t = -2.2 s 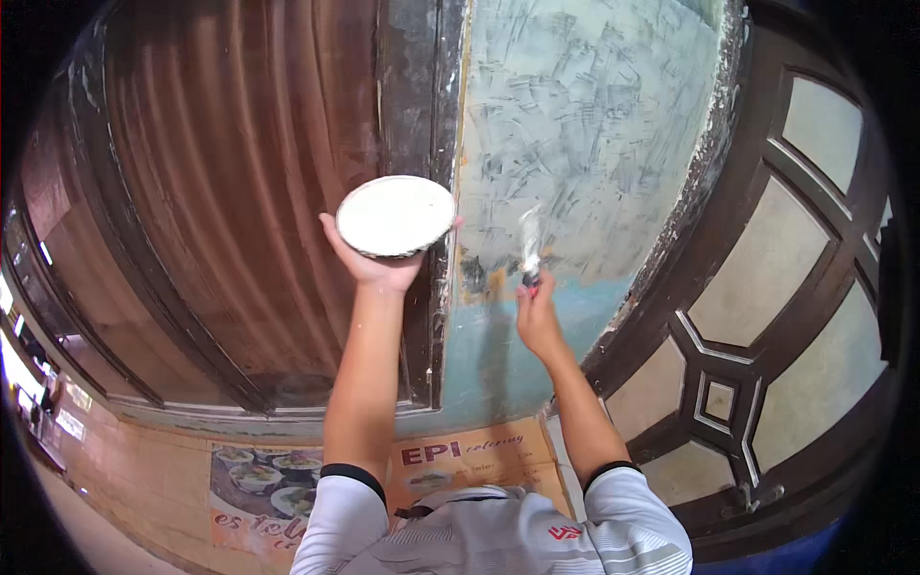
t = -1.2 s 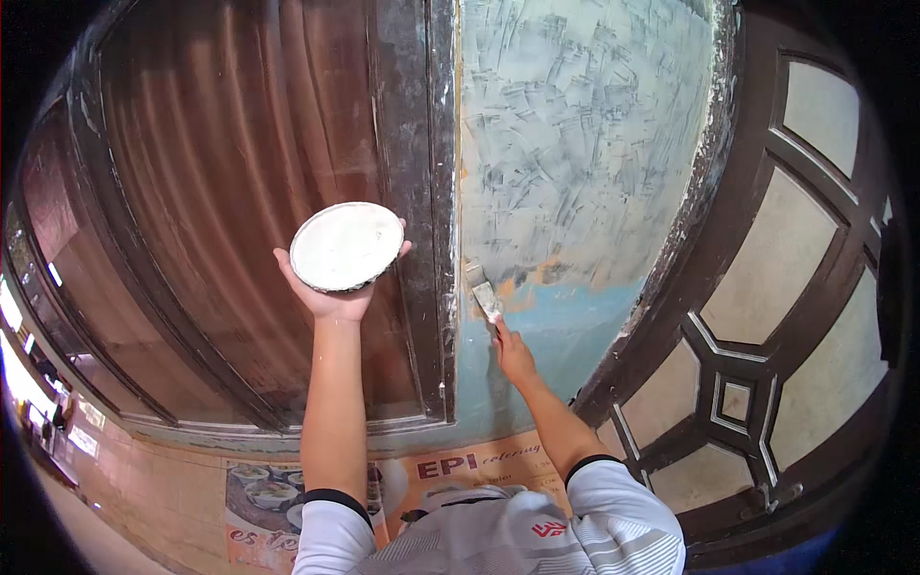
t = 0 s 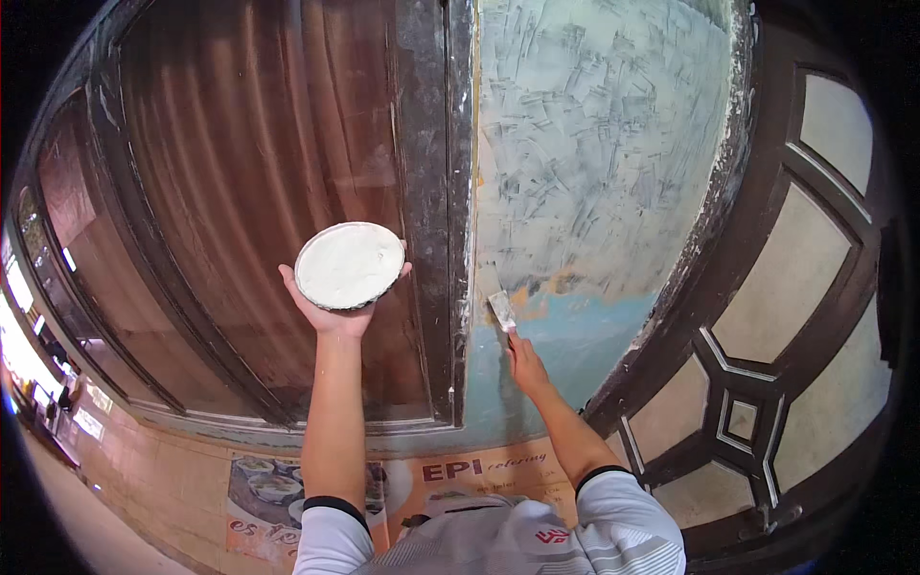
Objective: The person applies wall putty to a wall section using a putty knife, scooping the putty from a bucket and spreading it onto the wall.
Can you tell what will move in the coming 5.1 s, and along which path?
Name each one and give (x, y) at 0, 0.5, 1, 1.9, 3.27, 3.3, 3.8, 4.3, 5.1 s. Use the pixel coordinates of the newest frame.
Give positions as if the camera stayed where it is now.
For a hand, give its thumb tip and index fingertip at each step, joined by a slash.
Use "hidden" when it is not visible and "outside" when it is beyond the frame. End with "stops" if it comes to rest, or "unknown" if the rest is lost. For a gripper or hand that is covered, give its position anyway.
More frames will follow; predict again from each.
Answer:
small round tub of white putty: (349, 267) (351, 278) (340, 282) hidden (345, 299) (345, 299) (345, 300) (348, 302) (458, 360)
putty knife with black and red handle: (509, 326) (509, 331) (500, 335) (485, 320) (489, 311) (487, 308) (498, 312) (496, 323) (567, 340)
left hand: (277, 267)/(343, 223) (280, 275)/(343, 233) (270, 283)/(331, 238) unknown
right hand: (504, 348)/(506, 324) (507, 353)/(509, 329) (498, 359)/(502, 334) (477, 348)/(486, 325) (491, 348)/(496, 328) (489, 343)/(494, 323) (495, 345)/(499, 325) (496, 351)/(498, 331) (573, 370)/(580, 345)

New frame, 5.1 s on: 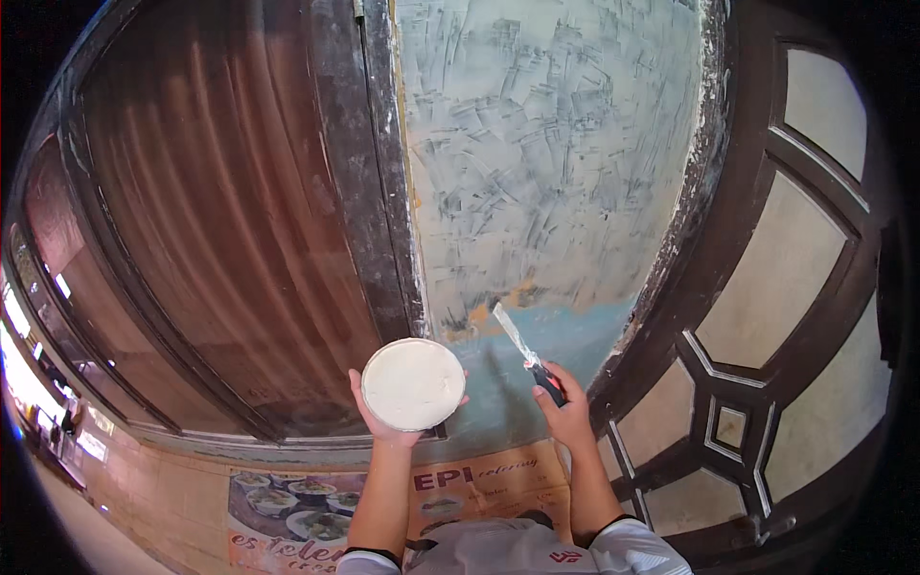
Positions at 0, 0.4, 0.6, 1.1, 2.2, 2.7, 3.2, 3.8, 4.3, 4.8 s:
small round tub of white putty: (413, 384) (470, 377) (494, 384) (520, 401) (508, 379) (501, 370) (510, 366) (452, 434) (428, 477) (435, 476)
putty knife with black and red handle: (529, 358) (549, 370) (578, 376) (605, 380) (586, 360) (573, 330) (569, 327) (505, 304) (474, 303) (475, 305)
left hand: (347, 370)/(413, 340) (400, 364)/(465, 331) (430, 375)/(489, 340) (456, 406)/(508, 362) (446, 389)/(491, 340) (440, 384)/(482, 330) (449, 377)/(490, 326) (400, 465)/(426, 402) (388, 518)/(393, 454) (391, 515)/(402, 449)
right hand: (536, 389)/(543, 363) (577, 390)/(574, 365) (605, 392)/(600, 370) (630, 391)/(622, 371) (612, 367)/(604, 349) (599, 337)/(589, 320) (600, 310)/(588, 335) (540, 303)/(517, 297) (489, 301)/(477, 298) (491, 304)/(482, 298)

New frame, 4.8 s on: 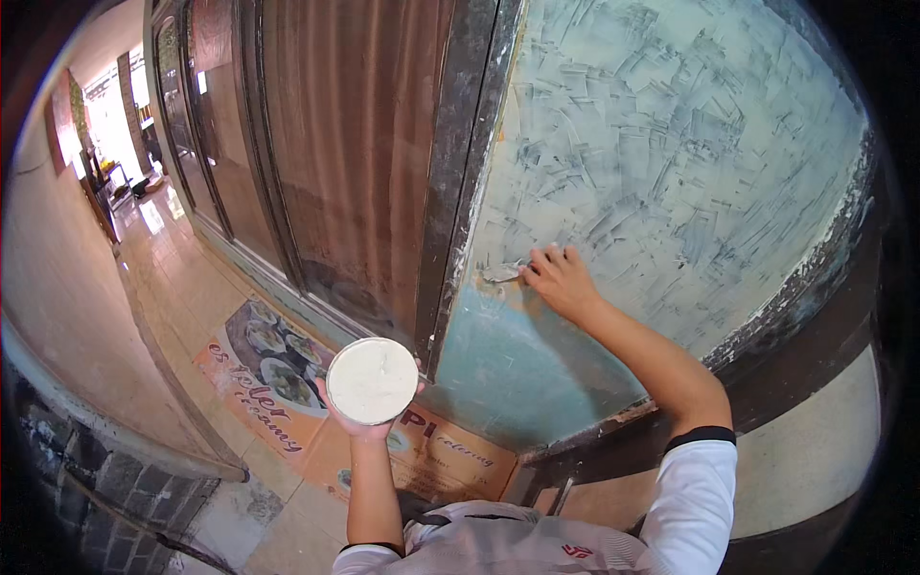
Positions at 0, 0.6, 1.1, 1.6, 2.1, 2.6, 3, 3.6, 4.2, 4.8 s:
small round tub of white putty: (372, 381) (364, 388) (368, 389) (373, 392) (377, 395) (381, 396) (393, 396) (407, 392) (460, 362) (462, 363)
putty knife with black and red handle: (519, 270) (520, 267) (527, 266) (538, 266) (547, 264) (562, 261) (538, 279) (540, 281) (550, 355) (557, 365)
left hand: (313, 380)/(367, 340) (308, 389)/(352, 352) (310, 389)/(358, 351) unknown
right hand: (533, 280)/(529, 268) (534, 278)/(535, 271) (540, 279)/(537, 270) (550, 281)/(542, 270) (558, 279)/(552, 270) (575, 277)/(566, 266) (555, 291)/(546, 281) (556, 301)/(544, 289) (595, 369)/(565, 357) (600, 372)/(570, 364)

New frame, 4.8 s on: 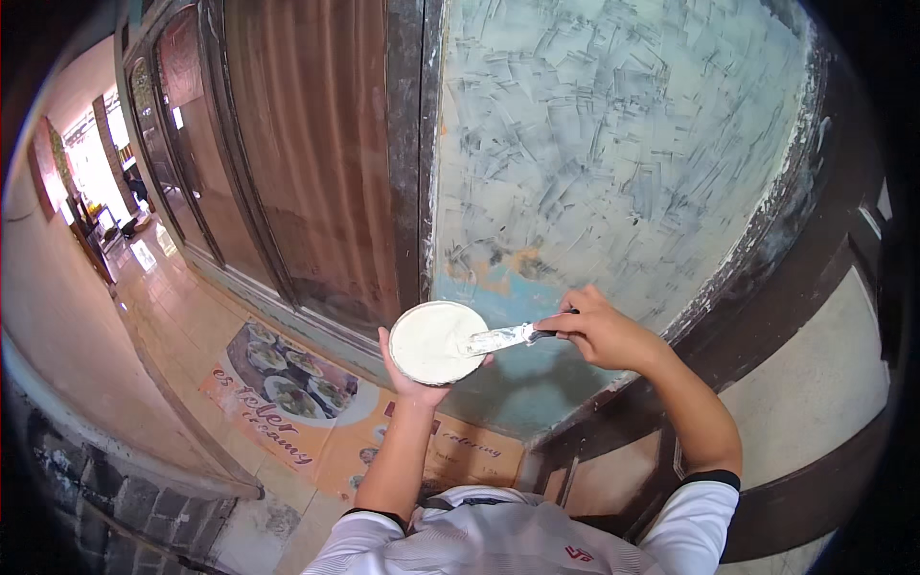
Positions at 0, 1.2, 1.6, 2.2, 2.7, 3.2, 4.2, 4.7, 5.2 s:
small round tub of white putty: (437, 344) (405, 362) (411, 361) (405, 364) (409, 362) (420, 359) (431, 367) (437, 361) (435, 356)
putty knife with black and red handle: (525, 333) (532, 248) (521, 258) (532, 249) (531, 255) (524, 262) (526, 278) (522, 311) (513, 347)
left hand: (379, 327)/(439, 302) (350, 358)/(403, 327) (353, 357)/(404, 327) (350, 358)/(402, 328) (353, 356)/(405, 326) (363, 352)/(416, 325) (378, 356)/(431, 330) (383, 351)/(432, 325) (378, 344)/(432, 319)
right hand: (569, 336)/(537, 331) (557, 260)/(537, 246) (549, 270)/(528, 257) (561, 263)/(537, 248) (561, 270)/(537, 255) (550, 273)/(528, 260) (555, 289)/(533, 275) (567, 323)/(533, 310) (552, 351)/(521, 344)

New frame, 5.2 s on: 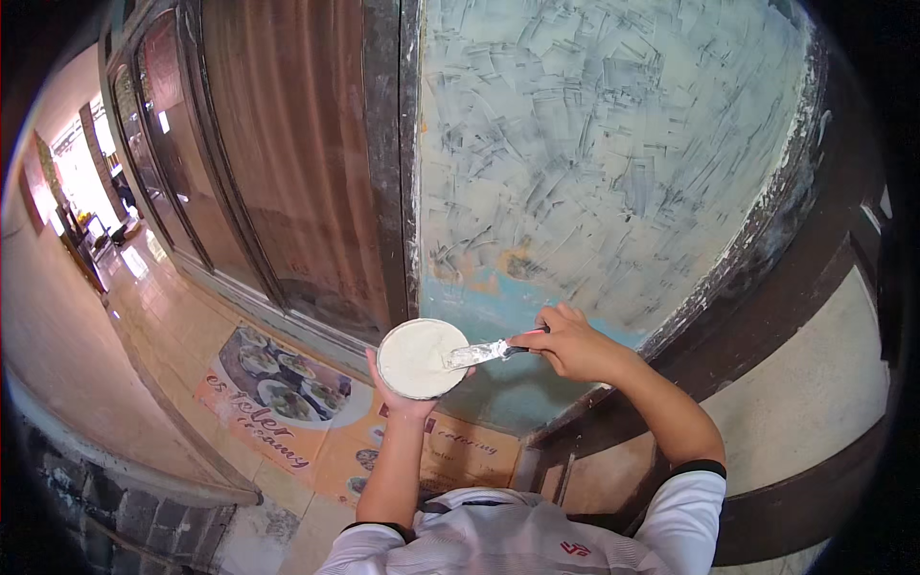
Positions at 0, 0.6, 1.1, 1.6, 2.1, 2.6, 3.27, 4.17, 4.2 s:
putty knife with black and red handle: (502, 349) (508, 347) (536, 265) (545, 271) (552, 275) (563, 270) (545, 279) (583, 281) (579, 286)
right hand: (542, 352)/(510, 347) (543, 327)/(528, 338) (570, 294)/(548, 274) (579, 289)/(554, 276) (585, 290)/(560, 279) (596, 287)/(571, 275) (581, 293)/(556, 283) (611, 298)/(586, 284) (611, 305)/(584, 290)

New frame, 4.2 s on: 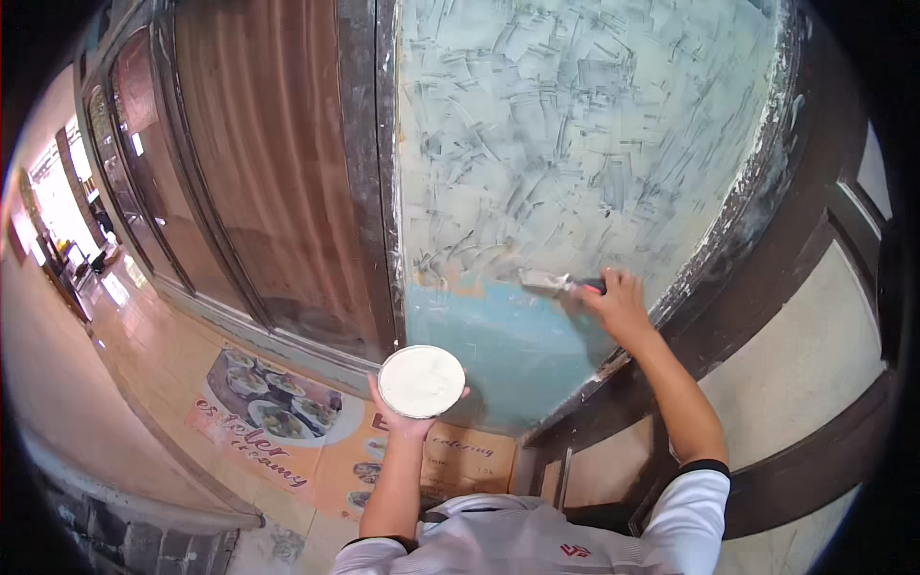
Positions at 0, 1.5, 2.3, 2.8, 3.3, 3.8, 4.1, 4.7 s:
putty knife with black and red handle: (563, 283) (550, 272) (536, 287) (538, 292) (545, 297) (560, 297) (536, 277) (545, 279)
right hand: (596, 300)/(569, 287) (588, 286)/(560, 275) (571, 301)/(545, 291) (579, 309)/(549, 295) (580, 318)/(552, 302) (593, 325)/(567, 303) (573, 299)/(547, 282) (578, 303)/(553, 286)

